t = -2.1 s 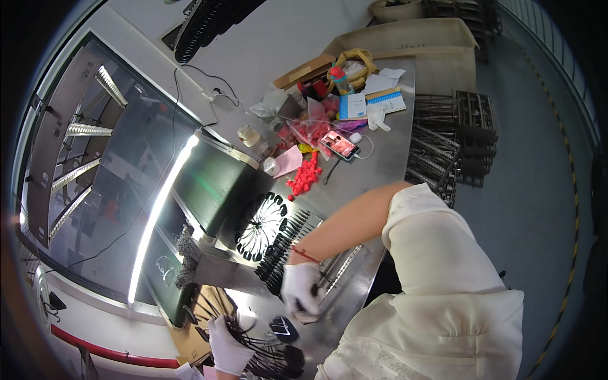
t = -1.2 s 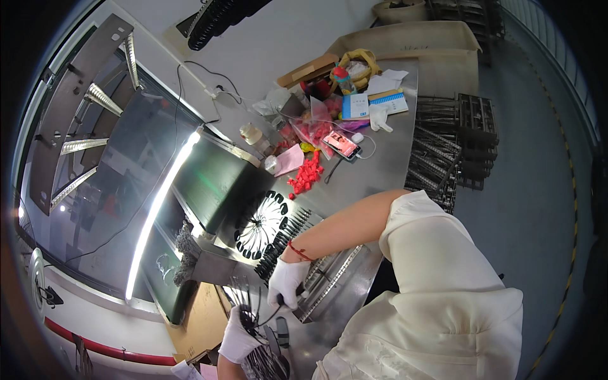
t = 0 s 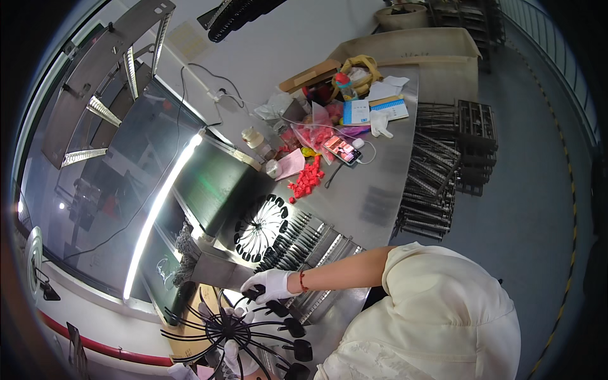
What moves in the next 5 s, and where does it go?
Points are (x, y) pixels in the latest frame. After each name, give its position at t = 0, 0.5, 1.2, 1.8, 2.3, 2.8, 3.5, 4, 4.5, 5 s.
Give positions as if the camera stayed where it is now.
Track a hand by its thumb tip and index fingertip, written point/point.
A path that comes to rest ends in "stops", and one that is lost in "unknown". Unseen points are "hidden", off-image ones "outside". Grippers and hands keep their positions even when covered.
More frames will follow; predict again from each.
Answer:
black spoked plastic lens sprue: (229, 330) (225, 330) (207, 330) (227, 322) (226, 307) (247, 294) (255, 292) (268, 275) (341, 42) hidden
stack of black lenses: (255, 292) (264, 283) (289, 304) (298, 315) (310, 309) (315, 309) (313, 319) (331, 316) (334, 321) (327, 317)
left hand: (232, 340)/(205, 307) (211, 331)/(202, 308) (209, 334)/(186, 318) (233, 314)/(200, 302) (263, 292)/(216, 278) (281, 285)/(233, 264) (289, 286)/(248, 257) (288, 287)/(275, 261) (309, 200)/(277, 173) (326, 308)/(338, 299)
right hand: (259, 304)/(244, 290) (260, 291)/(255, 285) (271, 309)/(264, 302) (283, 322)/(272, 322) (300, 316)/(289, 313) (311, 317)/(296, 312) (311, 316)/(299, 314) (326, 332)/(317, 330) (322, 323)/(310, 316) (334, 325)/(311, 314)

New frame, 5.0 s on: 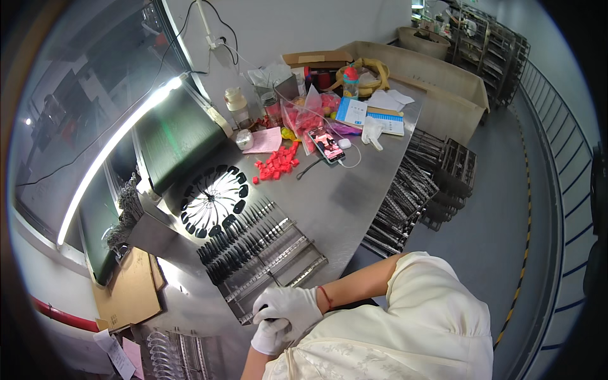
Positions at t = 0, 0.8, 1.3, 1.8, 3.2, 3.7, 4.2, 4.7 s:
stack of black lenses: (272, 320) (260, 309) (263, 312) (242, 328) (249, 315) (272, 282) (275, 254) (271, 265)
black lens with stem: hidden hidden hidden hidden hidden hidden (244, 320) (257, 315)
left hand: (273, 311)/(286, 303) (271, 313)/(275, 300) (278, 318)/(280, 308) (249, 321)/(248, 315) (259, 312)/(258, 300) (279, 309)/(286, 302) (237, 304)/(222, 284) (249, 304)/(236, 282)
right hand: (281, 334)/(258, 318) (268, 319)/(253, 302) (270, 322)/(250, 299) (241, 299)/(225, 289) (280, 296)/(251, 271) (278, 290)/(260, 272) (282, 264)/(265, 247) (279, 278)/(265, 272)

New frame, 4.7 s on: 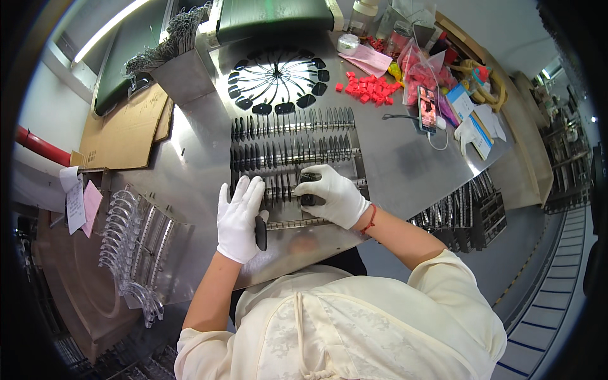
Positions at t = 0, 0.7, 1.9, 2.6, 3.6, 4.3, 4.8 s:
stack of black lenses: (311, 187) (308, 187) (356, 182) (362, 181) (369, 179) (357, 151) (362, 147)
black lens with stem: (260, 233) (249, 242) (298, 229) (308, 231) (345, 223) (261, 227) (253, 227)
left hand: (257, 214)/(261, 183) (246, 215)/(246, 189) (291, 210)/(303, 181) (302, 211)/(315, 183) (335, 209)/(356, 183) (255, 206)/(260, 177) (252, 206)/(256, 180)
right hand: (308, 206)/(299, 190) (308, 205)/(299, 195) (354, 202)/(346, 184) (353, 201)/(347, 183) (367, 194)/(364, 163) (352, 164)/(346, 136) (356, 160)/(349, 133)

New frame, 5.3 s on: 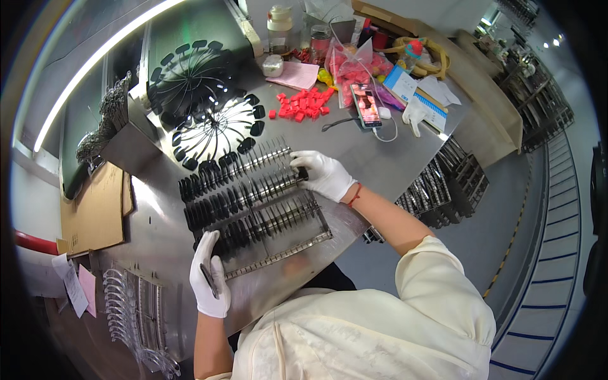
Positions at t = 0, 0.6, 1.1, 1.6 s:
black lens with stem: (209, 279) (286, 255) (350, 143) (355, 146)
left hand: (213, 257)/(211, 235) (284, 251)/(285, 243) (194, 219)/(199, 211) (96, 137)/(91, 140)
right hand: (302, 186)/(294, 164) (270, 274)/(261, 227) (347, 155)/(353, 138) (329, 253)/(326, 226)

